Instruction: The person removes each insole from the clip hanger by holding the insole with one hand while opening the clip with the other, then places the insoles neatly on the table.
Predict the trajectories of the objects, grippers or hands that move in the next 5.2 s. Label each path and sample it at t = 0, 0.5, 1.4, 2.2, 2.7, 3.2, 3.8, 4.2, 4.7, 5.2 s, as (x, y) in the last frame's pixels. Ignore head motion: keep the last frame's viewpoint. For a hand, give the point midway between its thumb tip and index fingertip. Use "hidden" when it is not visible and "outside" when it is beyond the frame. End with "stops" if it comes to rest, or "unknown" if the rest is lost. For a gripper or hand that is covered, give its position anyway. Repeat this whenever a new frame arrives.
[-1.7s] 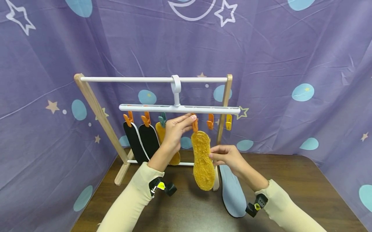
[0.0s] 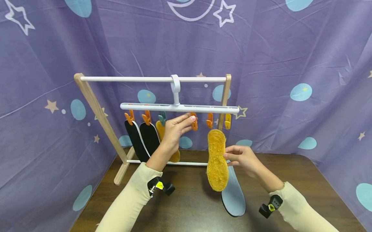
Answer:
yellow fleece insole: (217, 160) (222, 163) (228, 171) (230, 177) (229, 179) (231, 181) (230, 183) stops
right hand: (219, 154) (223, 157) (228, 164) (229, 168) (228, 168) (229, 170) (228, 172) (228, 173) (228, 175) (229, 176)

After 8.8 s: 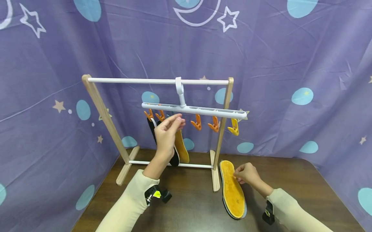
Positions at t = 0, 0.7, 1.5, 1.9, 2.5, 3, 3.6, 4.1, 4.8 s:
left hand: (176, 116) (166, 114) (165, 115) (164, 116) (167, 115) stops
right hand: (230, 175) (212, 158) (192, 145) (184, 140) (181, 141) (183, 145) stops

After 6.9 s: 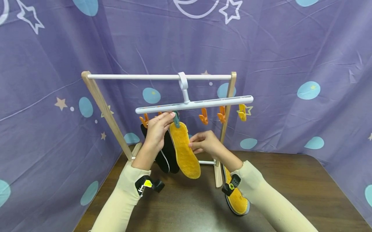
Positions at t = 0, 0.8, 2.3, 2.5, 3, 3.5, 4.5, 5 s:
yellow fleece insole: (184, 150) (183, 150) (185, 152) (185, 152) (186, 151) (187, 152) (193, 154) (198, 154)
right hand: (184, 144) (184, 145) (185, 146) (185, 146) (186, 146) (187, 147) (194, 148) (198, 149)

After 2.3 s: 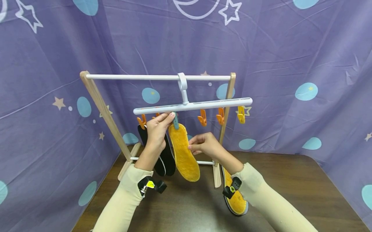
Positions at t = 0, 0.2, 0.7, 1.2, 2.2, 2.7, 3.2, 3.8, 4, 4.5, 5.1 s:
yellow fleece insole: (184, 152) (184, 152) (185, 152) (186, 152) (192, 154) (197, 155) (201, 158) (207, 160) (208, 161) (213, 163) (221, 166)
right hand: (184, 147) (184, 147) (185, 147) (185, 147) (193, 149) (197, 150) (202, 152) (208, 154) (209, 154) (214, 156) (222, 160)

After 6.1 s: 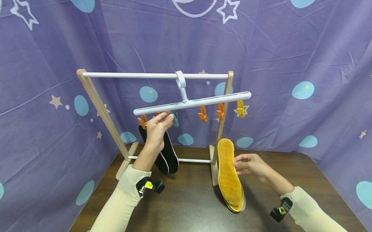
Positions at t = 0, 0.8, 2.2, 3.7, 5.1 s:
yellow fleece insole: (228, 171) (230, 175) (230, 177) (230, 180) (230, 181)
right hand: (228, 164) (231, 166) (229, 167) (229, 171) (230, 172)

